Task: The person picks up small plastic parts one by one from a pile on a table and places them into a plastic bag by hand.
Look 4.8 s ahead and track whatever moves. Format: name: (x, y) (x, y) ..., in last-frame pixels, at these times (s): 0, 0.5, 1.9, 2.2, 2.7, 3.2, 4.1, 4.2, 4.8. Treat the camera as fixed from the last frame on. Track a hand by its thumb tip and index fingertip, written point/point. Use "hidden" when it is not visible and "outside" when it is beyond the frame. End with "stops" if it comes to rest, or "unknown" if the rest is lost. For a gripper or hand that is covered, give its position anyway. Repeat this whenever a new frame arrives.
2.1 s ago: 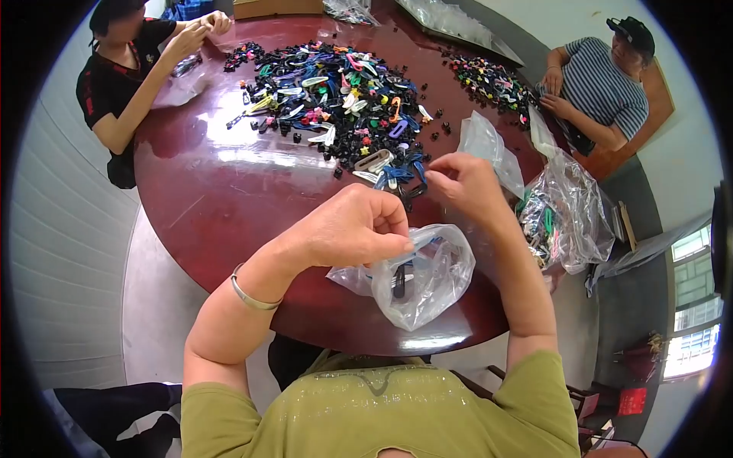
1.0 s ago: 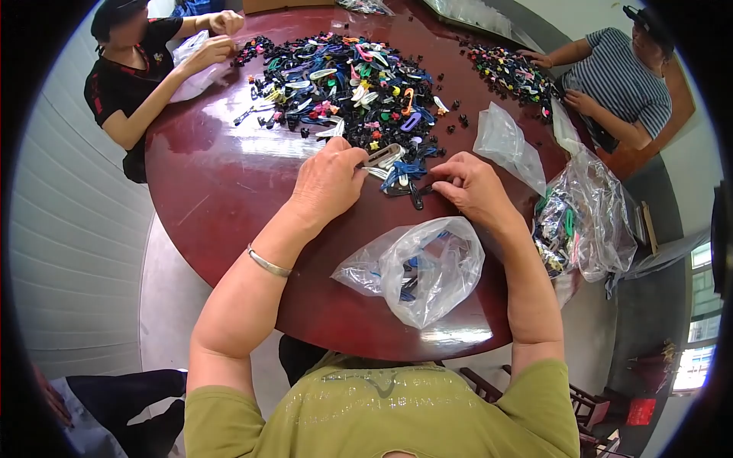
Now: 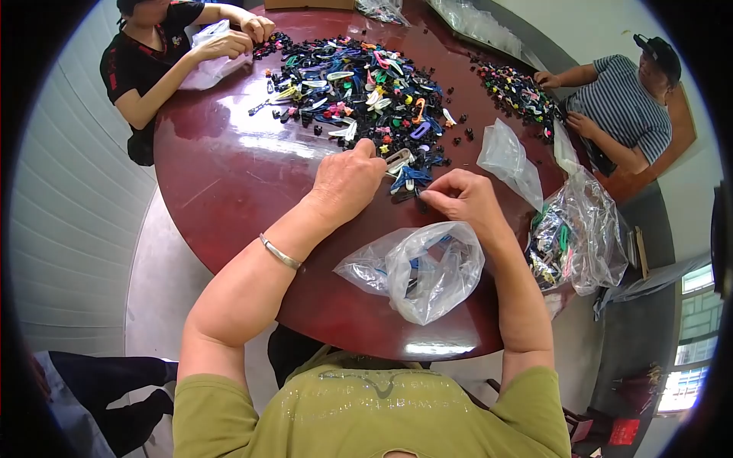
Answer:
dark brown snap hair clip: (421, 203) (452, 177) hidden hidden hidden hidden hidden hidden hidden
navy snap hair clip: hidden hidden (418, 175) (415, 175) (459, 182) hidden hidden hidden hidden
blue snap hair clip: hidden hidden hidden hidden hidden (413, 180) (423, 189) (421, 199) hidden
left hand: (376, 171)/(371, 174) (377, 169)/(372, 167) (393, 195)/(387, 184) (389, 192)/(383, 185) (383, 187)/(376, 183) (379, 185)/(374, 183) (406, 194)/(401, 195) (411, 202)/(406, 204) (389, 187)/(384, 179)
right hand: (427, 199)/(432, 192) (454, 184)/(456, 169) (435, 182)/(435, 175) (424, 180)/(427, 174) (463, 183)/(461, 179) (424, 183)/(427, 177) (439, 189)/(435, 174) (433, 195)/(432, 186) (431, 193)/(430, 185)

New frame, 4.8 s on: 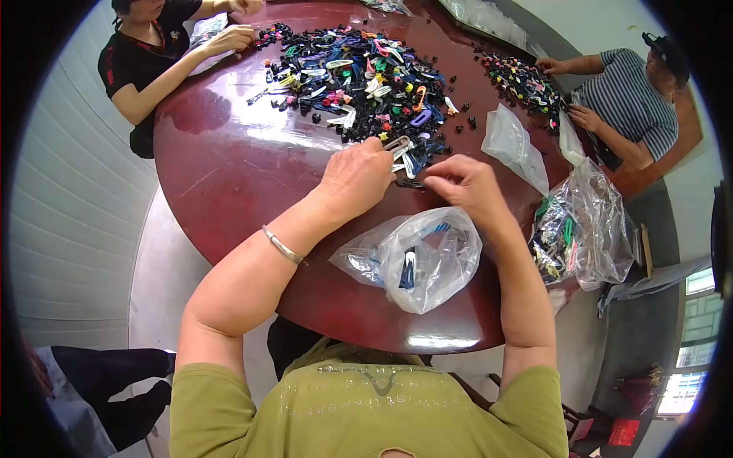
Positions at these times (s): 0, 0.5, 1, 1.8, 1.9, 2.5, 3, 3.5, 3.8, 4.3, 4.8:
beige rectangular hair clip: (397, 144) (397, 144) (397, 144) (397, 144) (397, 144) (397, 144) (397, 144) (397, 144) (397, 144) (397, 144) (394, 163)
black snap hair clip: (412, 184) (467, 201) hidden hidden hidden hidden hidden hidden hidden hidden hidden
white snap hair clip: (409, 166) (409, 166) (409, 164) (410, 163) (408, 160) (459, 181) hidden hidden hidden hidden hidden
black snap hair clip: hidden hidden hidden hidden hidden hidden hidden (433, 158) (454, 177) hidden hidden
left hand: (388, 175)/(383, 166) (377, 159)/(370, 158) (379, 161)/(375, 155) (372, 152)/(369, 150) (370, 152)/(369, 150) (372, 158)/(369, 153) (370, 151)/(369, 147) stops
right hand: (431, 180)/(430, 172) (470, 208)/(474, 203) (414, 177)/(421, 169) (419, 172)/(422, 164) (409, 172)/(418, 164) (467, 181)/(465, 178) (437, 157)/(437, 140) (446, 161)/(447, 159) (473, 185)/(477, 182) (409, 166)/(404, 144) (411, 171)/(414, 160)

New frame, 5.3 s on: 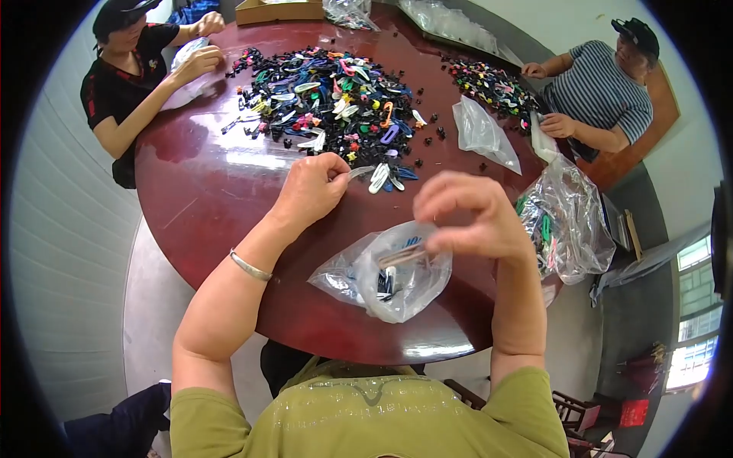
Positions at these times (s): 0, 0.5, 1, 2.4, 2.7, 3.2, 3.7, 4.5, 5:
stack of flat plastic bags: (483, 133) (481, 131) (480, 129) (435, 122) stops
translucent gray hair clip: (362, 172) (361, 170) (361, 171) (359, 169) (359, 171) (363, 178) (384, 192) hidden hidden
left hand: (345, 176)/(345, 173) (345, 174)/(341, 171) (343, 176)/(343, 172) (341, 174)/(339, 175) (345, 176)/(343, 175) (349, 182)/(346, 181) (376, 201)/(372, 203) (389, 228)/(386, 231) (376, 199)/(362, 191)
right hand: (430, 242)/(427, 221) (442, 162)/(468, 142) (448, 164)/(472, 153) (438, 151)/(452, 125) (434, 166)/(447, 144) (414, 174)/(421, 146) (403, 181)/(396, 174) (417, 179)/(418, 174) (437, 193)/(438, 194)

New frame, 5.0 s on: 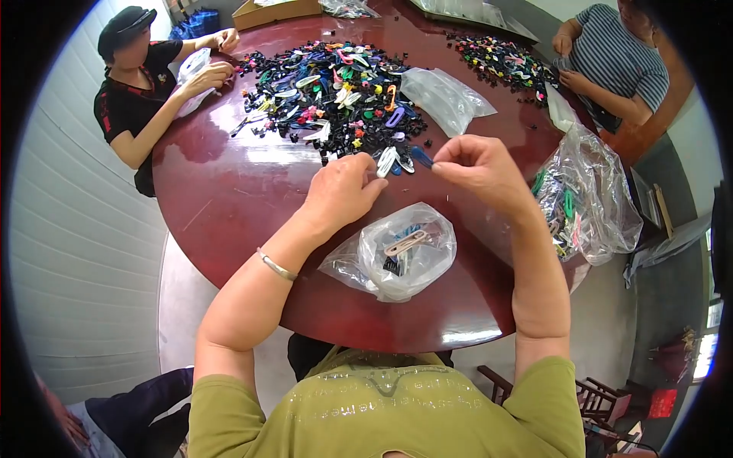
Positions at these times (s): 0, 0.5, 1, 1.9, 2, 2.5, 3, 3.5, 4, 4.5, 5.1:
blue snap hair clip: (421, 157) (403, 240) (403, 240) hidden hidden hidden hidden hidden hidden hidden hidden
white snap hair clip: (386, 161) (386, 159) (387, 159) (403, 237) (403, 237) (403, 237) hidden hidden hidden hidden hidden
white snap hair clip: (404, 164) (405, 166) (421, 161) (401, 248) (401, 248) hidden hidden hidden hidden hidden hidden
black snap hair clip: hidden hidden hidden hidden hidden hidden hidden hidden hidden (376, 158) (397, 166)
left hand: (382, 184)/(368, 177) (382, 173)/(366, 169) (376, 169)/(370, 171) (384, 223)/(374, 208) (384, 228)/(370, 214) (384, 219)/(372, 217) (395, 218)/(372, 225) (353, 167)/(345, 165) (373, 165)/(365, 158) (364, 162)/(357, 161) (374, 166)/(370, 166)
right hand: (440, 171)/(442, 172) (419, 176)/(420, 171) (440, 162)/(441, 174) (394, 170)/(391, 150) (394, 171)/(394, 155) (422, 142)/(420, 140) (402, 169)/(401, 158) (405, 164)/(405, 157) (406, 166)/(405, 160) (403, 169)/(404, 164) (413, 172)/(413, 158)

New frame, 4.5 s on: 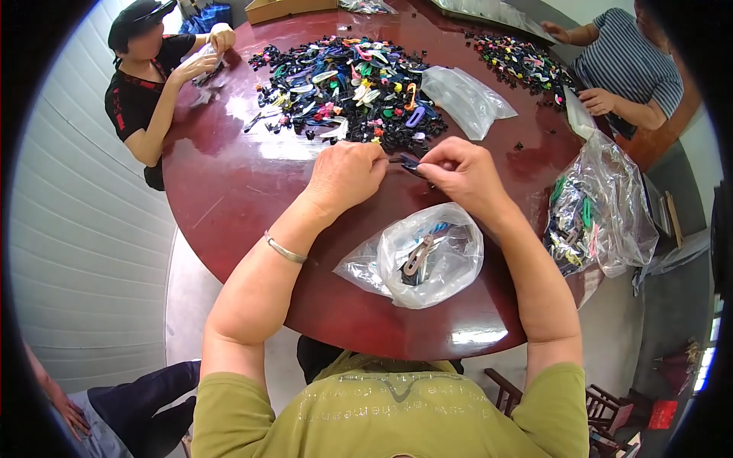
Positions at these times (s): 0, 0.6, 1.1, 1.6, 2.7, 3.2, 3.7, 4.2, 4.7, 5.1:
black snap hair clip: (396, 159) (418, 169) (442, 200) hidden hidden hidden hidden hidden hidden hidden
left hand: (383, 162)/(376, 161) (394, 168)/(390, 167) (398, 162)/(395, 154) (389, 164)/(399, 141) (383, 155)/(379, 124) (383, 166)/(382, 139) (391, 180)/(374, 133) (386, 174)/(383, 134) (377, 146)/(381, 118) (339, 121)/(314, 100)
right hand: (425, 172)/(425, 166) (436, 176)/(435, 161) (457, 188)/(452, 181) (429, 164)/(432, 154) (434, 174)/(438, 170) (441, 166)/(444, 167) (430, 174)/(429, 166) (428, 170)/(429, 165) (443, 161)/(442, 146) (428, 160)/(429, 141)

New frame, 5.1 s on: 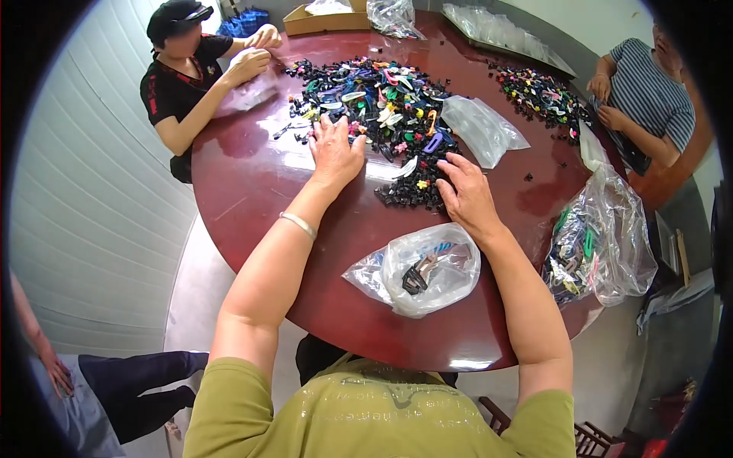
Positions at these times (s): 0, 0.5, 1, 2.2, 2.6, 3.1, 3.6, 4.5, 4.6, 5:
heap of assorted hair clips: (373, 117) (371, 109) (383, 105) (376, 112) (376, 112) (381, 117) (390, 123) (380, 117) stops
left hand: (363, 139)/(342, 117) (388, 132)/(370, 108) (417, 149)/(408, 134) (436, 127)/(410, 105) (432, 137)/(420, 121) (440, 152)/(440, 144) (378, 136)/(366, 123) (409, 196)/(385, 138) (410, 199)/(384, 138) (392, 211)/(374, 143)
right hand: (440, 183)/(443, 165) (443, 180)/(446, 163) (431, 190)/(443, 160) (458, 169)/(464, 152) (458, 169)/(463, 153) (445, 177)/(458, 151) (507, 158)/(524, 153) (440, 188)/(444, 170) (445, 186)/(448, 171) (446, 185)/(453, 179)

